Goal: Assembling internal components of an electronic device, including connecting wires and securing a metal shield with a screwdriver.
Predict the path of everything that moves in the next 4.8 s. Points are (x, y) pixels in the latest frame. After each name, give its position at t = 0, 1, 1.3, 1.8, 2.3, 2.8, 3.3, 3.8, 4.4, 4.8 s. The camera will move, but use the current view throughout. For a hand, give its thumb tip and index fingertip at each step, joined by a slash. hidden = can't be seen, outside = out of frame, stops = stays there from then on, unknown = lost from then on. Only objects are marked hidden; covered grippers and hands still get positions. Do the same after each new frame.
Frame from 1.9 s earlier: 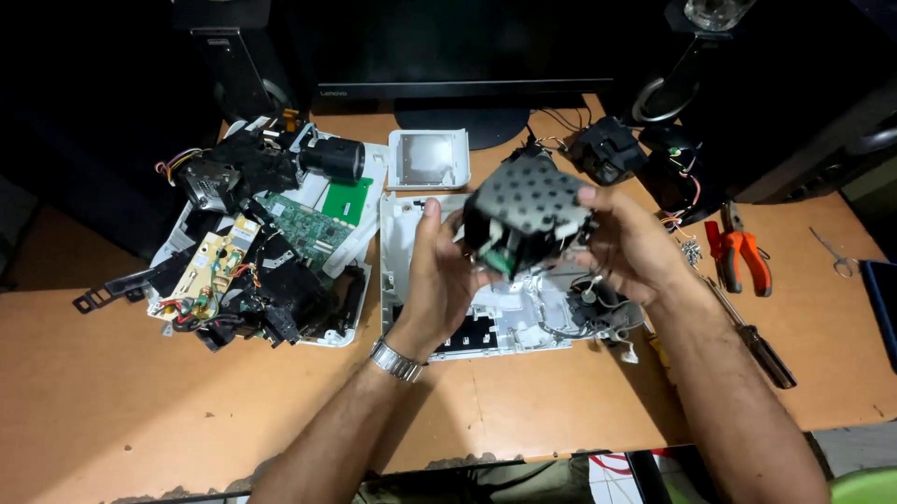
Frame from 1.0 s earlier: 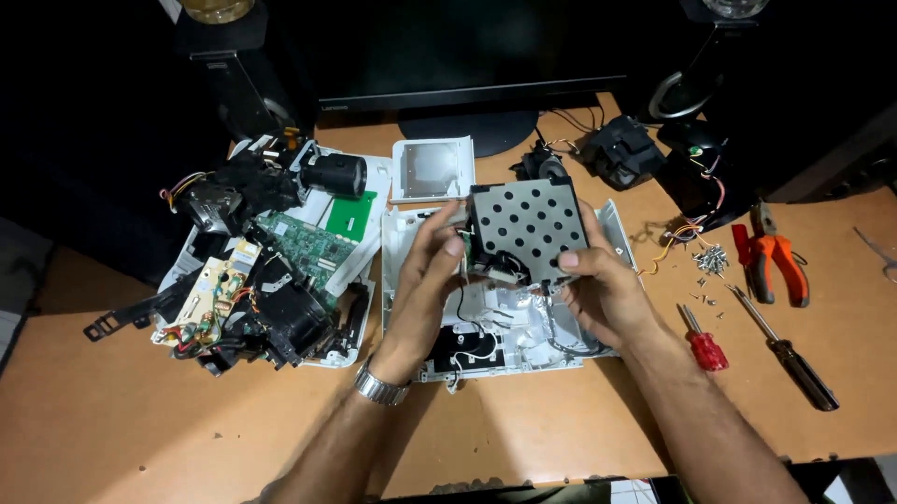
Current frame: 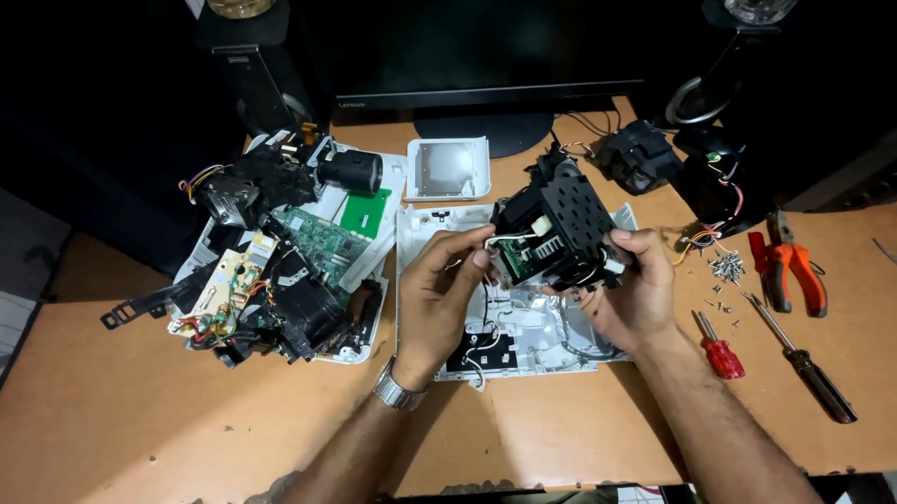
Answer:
black module with perforated metal shield: (556, 231) (555, 234) (549, 233) (552, 229) (558, 224) (574, 222) (578, 203) (562, 200) (560, 212) (552, 220)
left hand: (483, 251)/(491, 224) (500, 266)/(495, 250) (493, 260)/(488, 240) (501, 267)/(496, 235) (497, 265)/(502, 243) (493, 260)/(503, 254) (496, 246)/(517, 250) (520, 203)/(504, 271) (517, 221)/(502, 277) (510, 231)/(499, 281)
right hand: (623, 226)/(567, 230) (618, 236)/(568, 239) (611, 237)/(548, 235) (613, 232)/(550, 242) (622, 229)/(561, 227) (611, 237)/(590, 198) (612, 220)/(609, 170) (575, 216)/(579, 180) (578, 227)/(579, 195) (574, 238)/(575, 207)

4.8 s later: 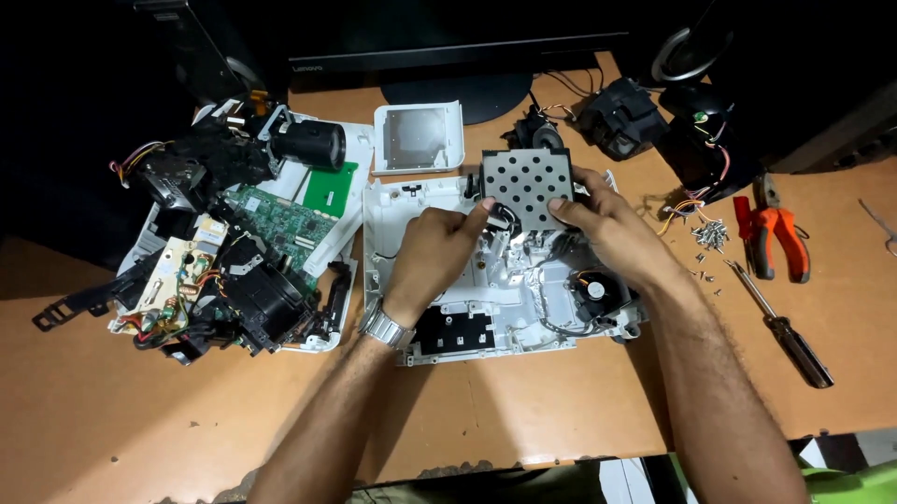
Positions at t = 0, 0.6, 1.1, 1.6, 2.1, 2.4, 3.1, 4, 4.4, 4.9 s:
left hand: (483, 203)/(473, 257) (478, 207)/(470, 263) (473, 209)/(467, 266) (474, 211)/(466, 265) (478, 211)/(468, 266) (476, 211)/(470, 266) (466, 216)/(468, 267) (467, 236)/(477, 255) (469, 270)/(473, 255) (466, 281)/(474, 250)
right hand: (549, 209)/(552, 175) (544, 210)/(545, 181) (545, 202)/(546, 178) (555, 203)/(556, 184) (560, 205)/(561, 188) (559, 202)/(561, 188) (556, 204)/(564, 188) (538, 207)/(550, 195) (582, 173)/(589, 151) (577, 176)/(588, 157)

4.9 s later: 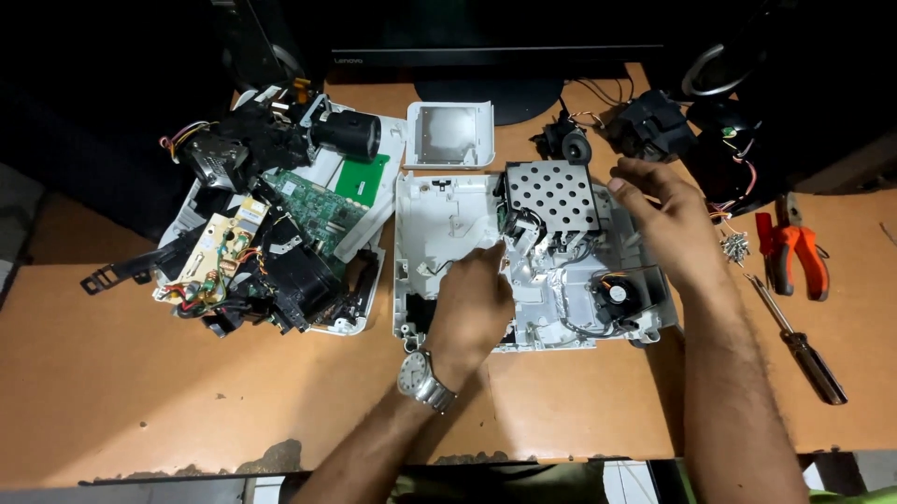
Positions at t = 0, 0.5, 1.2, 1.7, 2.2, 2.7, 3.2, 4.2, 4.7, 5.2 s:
black module with perforated metal shield: (549, 200) (549, 200) (549, 200) (549, 200) (549, 200) (549, 200) (549, 200) (551, 208) (553, 235) (552, 240)
white plastic projector chassis: (526, 262) (526, 262) (526, 262) (526, 262) (526, 262) (526, 262) (526, 262) (515, 266) (519, 297) (519, 299)
left hand: (495, 276)/(502, 247) (509, 292)/(521, 267) (557, 332)/(543, 279) (558, 349)/(576, 336) (567, 349)/(576, 320) (491, 263)/(499, 254) (515, 249)/(503, 230) (493, 261)/(498, 226) (500, 292)/(500, 249) (497, 297)/(500, 262)
right hand: (611, 180)/(621, 163) (606, 206)/(591, 207) (527, 256)/(520, 270) (527, 255)/(532, 284) (522, 262)/(519, 280) (528, 270)/(522, 280) (541, 281)/(528, 286) (647, 247)/(646, 235) (645, 263)/(649, 258) (585, 297)/(575, 205)

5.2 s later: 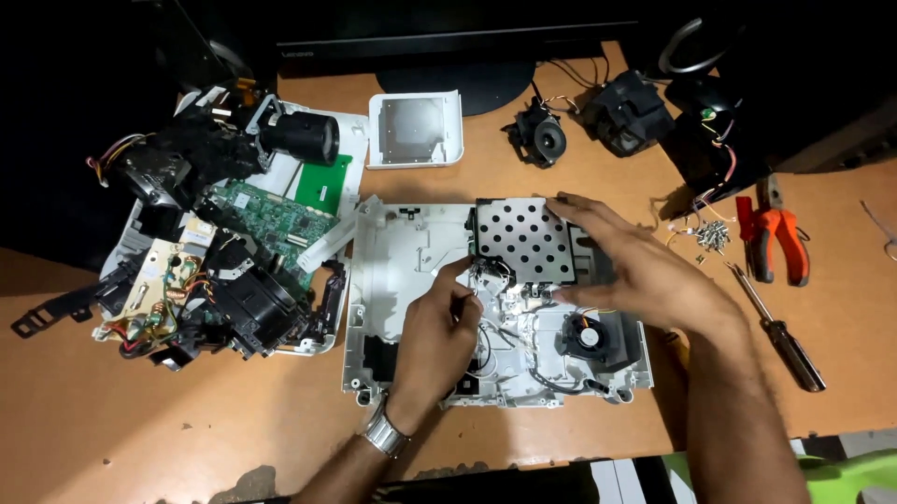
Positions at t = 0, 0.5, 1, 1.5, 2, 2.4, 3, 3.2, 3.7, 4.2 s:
left hand: (470, 304)/(473, 265) (482, 304)/(468, 269) (495, 303)/(468, 266) (494, 302)/(469, 266) (502, 298)/(474, 278) stops
right hand: (560, 302)/(547, 205) (559, 305)/(550, 207) (558, 303)/(546, 210) (557, 305)/(545, 217) (603, 207)/(590, 189) (586, 219)/(576, 205) (601, 209)/(577, 207) (601, 210)/(580, 209) (598, 217)/(584, 210) (610, 217)/(593, 203)

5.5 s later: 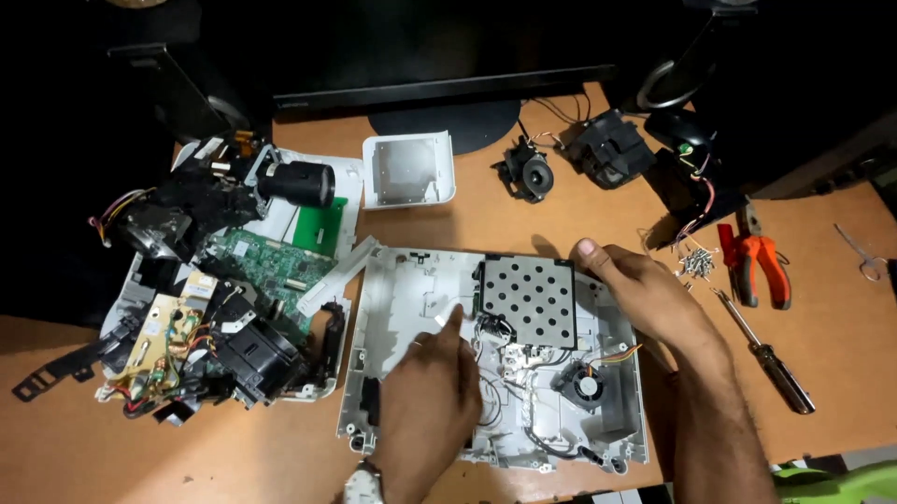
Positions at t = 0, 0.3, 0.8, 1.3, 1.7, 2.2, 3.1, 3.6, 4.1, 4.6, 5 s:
black module with perforated metal shield: (527, 301) (525, 303) (529, 302) (560, 294) (563, 304) (554, 293) (565, 278) (572, 257) (549, 257) (546, 262) (552, 265)
white plastic projector chassis: (493, 358) (489, 361) (493, 355) (504, 316) (503, 311) (501, 324) (517, 323) (515, 291) (496, 281) stops
left hand: (466, 349)/(458, 303) (415, 271)/(382, 246) (407, 246)/(361, 220) (416, 246)/(366, 202) (413, 260)/(360, 206) (419, 246)/(372, 209) (410, 219)/(419, 170) (455, 134)/(485, 113) (450, 144)/(486, 129) (452, 150)/(484, 132) (459, 150)/(488, 132)
right hand: (585, 242)/(576, 265) (549, 268)/(583, 275) (554, 278)/(583, 271) (600, 268)/(636, 224) (608, 281)/(651, 225) (590, 274)/(622, 245) (615, 226)/(623, 255) (642, 279)/(627, 279) (616, 275)/(601, 280) (599, 273)/(594, 271) (683, 254)/(658, 246)

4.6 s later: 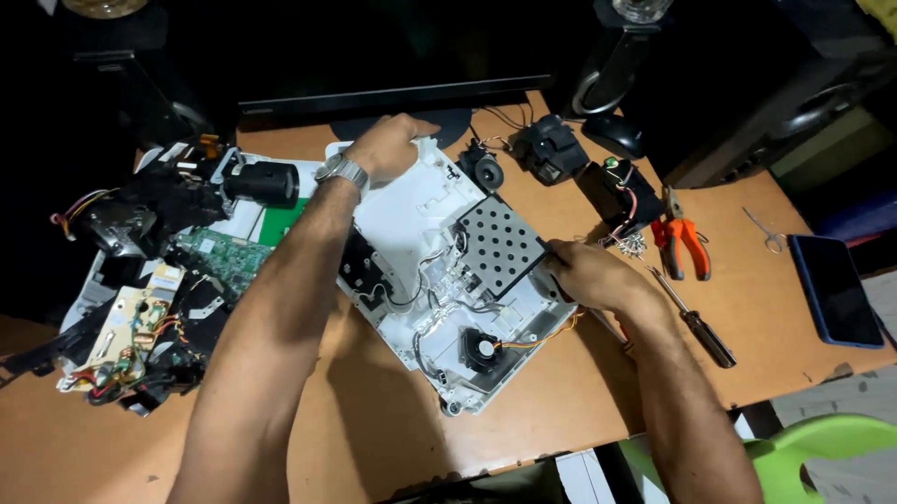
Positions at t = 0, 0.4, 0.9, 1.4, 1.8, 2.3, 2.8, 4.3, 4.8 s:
black module with perforated metal shield: (499, 248) (502, 246) (502, 246) (502, 246) (502, 246) (502, 246) (503, 246) (478, 330) (465, 331)
white plastic projector chassis: (455, 273) (455, 270) (455, 273) (455, 272) (444, 274) (444, 274) (443, 277) (473, 287) (468, 293)
small black blower fan: (481, 349) (481, 349) (481, 349) (539, 312) (583, 179) (571, 193) stops
left hand: (406, 146)/(435, 131) (413, 147)/(439, 132) (413, 147)/(441, 129) (416, 143)/(428, 126) (396, 112)/(392, 92) (339, 274)/(343, 247) (388, 321)/(354, 300) (428, 192)/(444, 200) (438, 189)/(454, 208)
right hand: (546, 254)/(543, 256) (608, 223)/(589, 220) (523, 341)/(529, 318) (526, 332)/(525, 288) (567, 198)/(591, 173) (564, 203)/(576, 183) (515, 190)/(514, 217) (549, 367)/(514, 367) (535, 380)/(492, 381)

